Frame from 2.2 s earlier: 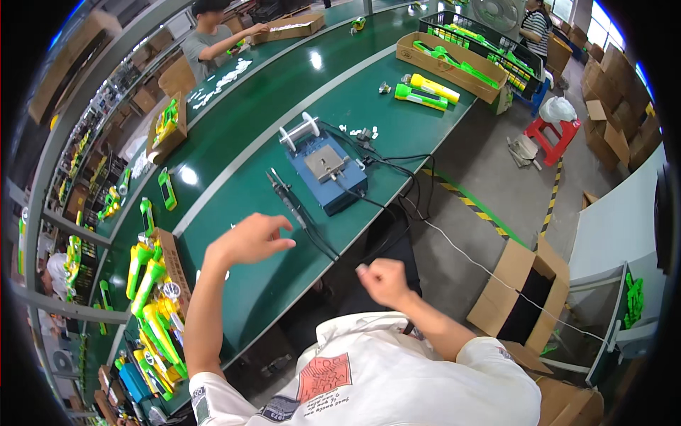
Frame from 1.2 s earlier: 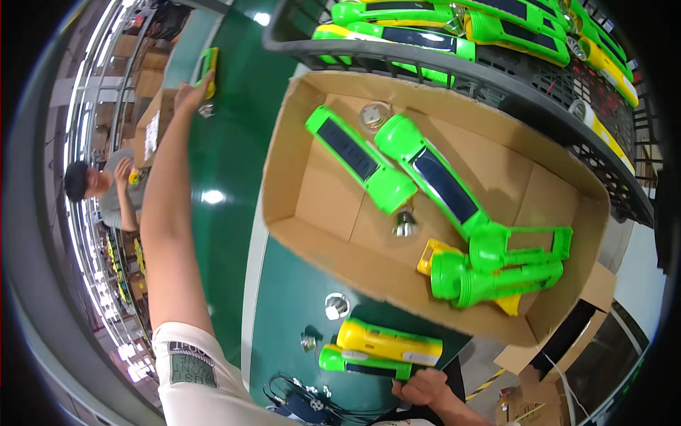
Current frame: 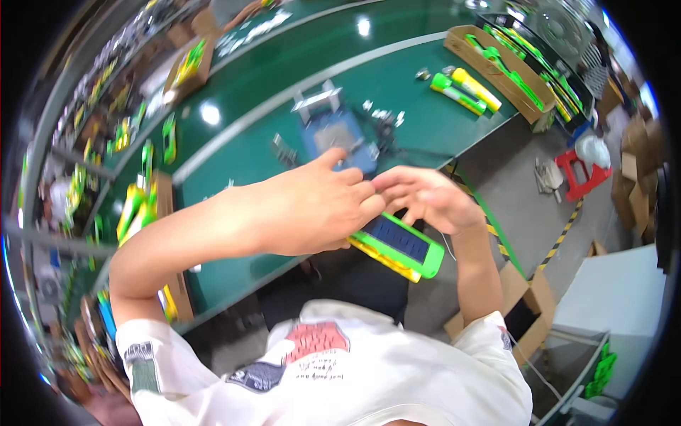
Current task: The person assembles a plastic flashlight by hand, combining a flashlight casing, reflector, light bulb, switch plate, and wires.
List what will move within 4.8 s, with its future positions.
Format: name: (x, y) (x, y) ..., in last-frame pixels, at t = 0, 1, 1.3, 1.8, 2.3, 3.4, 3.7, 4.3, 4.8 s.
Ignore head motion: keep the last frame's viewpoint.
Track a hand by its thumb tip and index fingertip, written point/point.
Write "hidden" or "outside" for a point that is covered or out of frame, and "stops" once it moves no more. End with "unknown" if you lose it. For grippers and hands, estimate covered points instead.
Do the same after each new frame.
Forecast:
green and yellow flashlight: (389, 243) (272, 283) (262, 268) (259, 261) (250, 264) (252, 265) (253, 267) (266, 262) (281, 249)
left hand: (340, 240)/(365, 206) (260, 281)/(267, 256) (250, 267)/(257, 243) (248, 257)/(257, 235) (237, 259)/(253, 235) (236, 258)/(257, 240) (235, 262)/(256, 244) (248, 253)/(268, 236) (256, 247)/(242, 226)
right hand: (415, 197)/(375, 184) (271, 286)/(270, 279) (263, 272)/(262, 266) (262, 237)/(261, 256) (263, 247)/(258, 241) (266, 239)/(253, 255) (267, 238)/(254, 254) (260, 283)/(269, 254) (280, 268)/(274, 244)

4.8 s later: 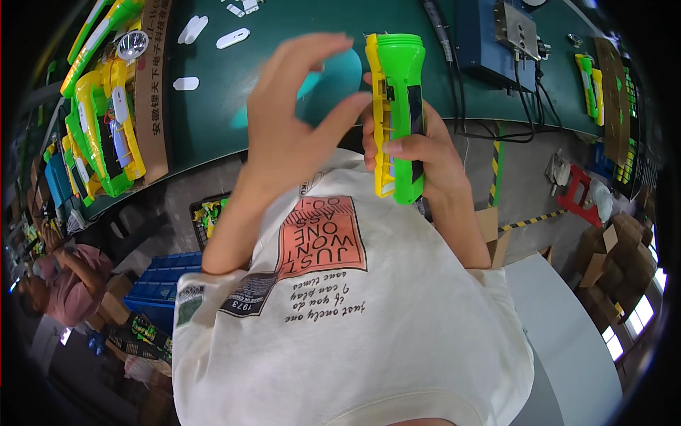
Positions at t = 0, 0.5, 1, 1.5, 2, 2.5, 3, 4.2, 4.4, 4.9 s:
green and yellow flashlight: (397, 117) (402, 103) (414, 106) (369, 143) (360, 156) (355, 164) (330, 181) (389, 122) (382, 124) (381, 128)
plain white oval plate: (186, 83) (186, 83) (186, 83) (186, 83) (186, 83) (186, 83) (186, 83) (295, 97) (337, 99) (340, 122)
left hand: (359, 97)/(353, 51) (252, 41)/(249, 36) (235, 46)/(229, 39) (340, 137)/(356, 56) (325, 161)/(357, 93) (316, 170)/(355, 100) (263, 205)/(312, 145) (286, 87)/(283, 80) (329, 95)/(329, 79) (329, 120)/(331, 112)
right hand: (388, 148)/(375, 98) (390, 134)/(373, 73) (406, 134)/(384, 80) (369, 202)/(341, 141) (361, 215)/(338, 158) (345, 214)/(341, 139) (334, 224)/(344, 156) (365, 145)/(364, 110) (362, 144)/(357, 114) (372, 150)/(356, 120)

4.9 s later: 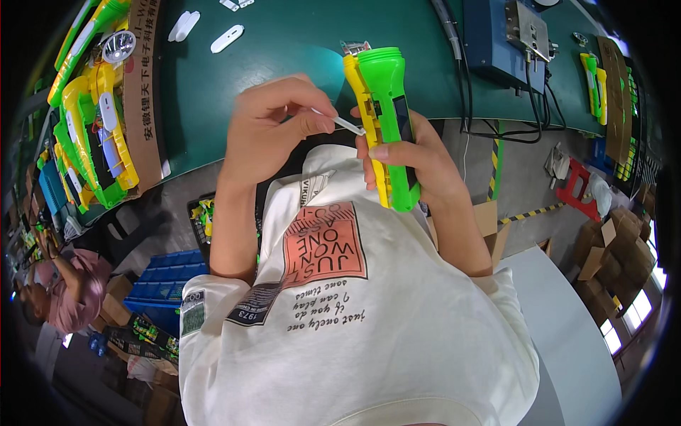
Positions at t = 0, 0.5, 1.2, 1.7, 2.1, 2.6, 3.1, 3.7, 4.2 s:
green and yellow flashlight: (385, 128) (384, 134) (387, 132) (388, 130) (392, 132) (380, 142) (383, 143) (371, 125) (370, 128)
plain white oval plate: (343, 122) (360, 137) (360, 113) (365, 112) (369, 111) (365, 140) (370, 151) (354, 147) (349, 157)
left hand: (331, 120)/(333, 112) (349, 131)/(350, 123) (363, 126)/(354, 91) (363, 118)/(359, 93) (377, 120)/(375, 101) (368, 131)/(379, 112) (374, 147)/(381, 128) (382, 146)/(376, 121) (395, 141)/(362, 98)
right hand: (377, 153)/(358, 118) (374, 167)/(360, 125) (367, 163)/(361, 113) (361, 156)/(371, 111) (372, 165)/(368, 117) (367, 178)/(348, 137) (355, 176)/(359, 150) (347, 165)/(366, 129) (343, 172)/(359, 132)

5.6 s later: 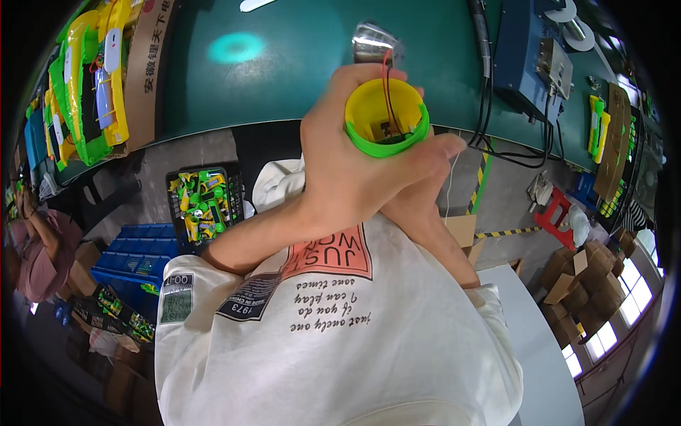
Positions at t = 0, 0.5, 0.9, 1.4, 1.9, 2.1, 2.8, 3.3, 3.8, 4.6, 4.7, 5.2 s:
green and yellow flashlight: (387, 126) (382, 117) (379, 147) (371, 137) (419, 118) (415, 118) (420, 121) (369, 124) (375, 107) (440, 131) stops
plain white oval plate: hidden hidden (379, 145) (390, 128) (410, 121) (415, 120) (445, 112) (387, 102) (402, 94) (462, 132) stops
small white switch slider: hidden hidden hidden hidden outside outside outside (355, 79) (340, 84) (491, 130) (496, 131) (498, 135)
left hand: (437, 142)/(406, 85) (420, 121)/(398, 80) (336, 32)/(414, 72) (371, 45)/(377, 81) outside outside (376, 5)/outside (349, 93)/(345, 76) (314, 86)/(326, 70) (452, 103)/(464, 99) (460, 101)/(473, 100) (460, 101)/(475, 97)
right hand: (362, 150)/(386, 126) (351, 151)/(383, 122) (357, 184)/(353, 162) (358, 188)/(342, 150) (424, 167)/(384, 104) (420, 166)/(377, 101) (430, 165)/(381, 108) (389, 167)/(322, 125) (387, 159)/(330, 99) (425, 185)/(397, 109) (430, 190)/(403, 112) (424, 189)/(399, 116)

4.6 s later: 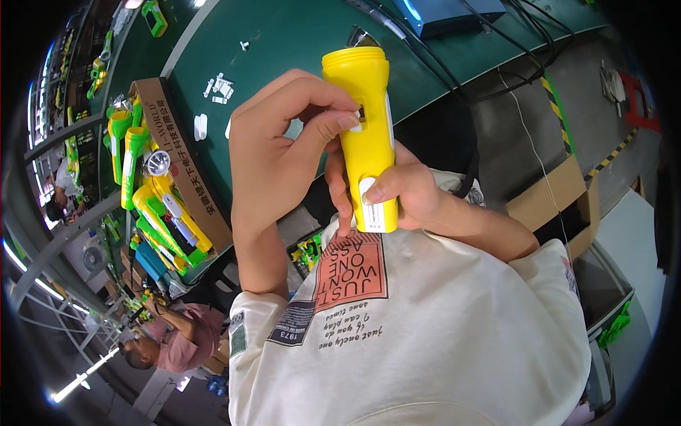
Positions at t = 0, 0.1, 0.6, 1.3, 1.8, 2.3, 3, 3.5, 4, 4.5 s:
green and yellow flashlight: (367, 138) (367, 139) (369, 141) (366, 148) (369, 151) (370, 149) (368, 151) (371, 152) (371, 150) (354, 159)
plain white oval plate: (389, 120) (391, 122) (393, 124) (390, 132) (391, 136) (391, 133) (389, 134) (391, 135) (391, 133) (367, 143)
left hand: (344, 116)/(346, 106) (346, 109)/(349, 100) (345, 109)/(346, 98) (348, 113)/(357, 109) (354, 123)/(373, 113) (352, 116)/(377, 111) (352, 118)/(374, 114) (355, 117)/(379, 116) (354, 118)/(376, 115) (328, 103)/(366, 98)
right hand: (374, 194)/(325, 150) (378, 196)/(326, 151) (376, 197)/(329, 154) (376, 202)/(345, 184) (370, 205)/(346, 183) (371, 201)/(343, 166) (371, 199)/(343, 168) (371, 199)/(349, 168) (371, 198)/(347, 169) (364, 205)/(346, 192)

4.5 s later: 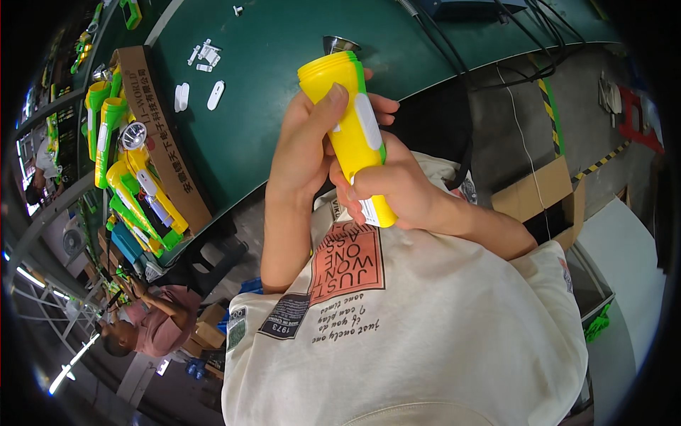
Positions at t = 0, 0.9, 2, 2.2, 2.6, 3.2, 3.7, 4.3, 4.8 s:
green and yellow flashlight: (352, 136) (349, 132) (350, 116) (342, 116) (346, 116) (346, 109) (321, 131) (345, 117) (171, 1)
plain white oval plate: (368, 120) (348, 107) hidden hidden hidden hidden (346, 139) (367, 124) outside
small white switch slider: hidden hidden hidden (349, 72) (351, 82) (346, 102) (308, 144) hidden hidden
left hand: (330, 72)/(368, 73) (313, 62)/(372, 73) (306, 78)/(362, 76) (311, 82)/(364, 74) (355, 93)/(365, 80) (345, 113)/(346, 79) (296, 152)/(337, 107) (318, 125)/(359, 88) outside
right hand: (361, 189)/(340, 173) (382, 202)/(317, 177) (380, 181)/(312, 165) (379, 190)/(331, 170) (343, 194)/(329, 161) (336, 184)/(340, 152) (342, 201)/(333, 132) (356, 196)/(342, 169) (358, 90)/(359, 74)

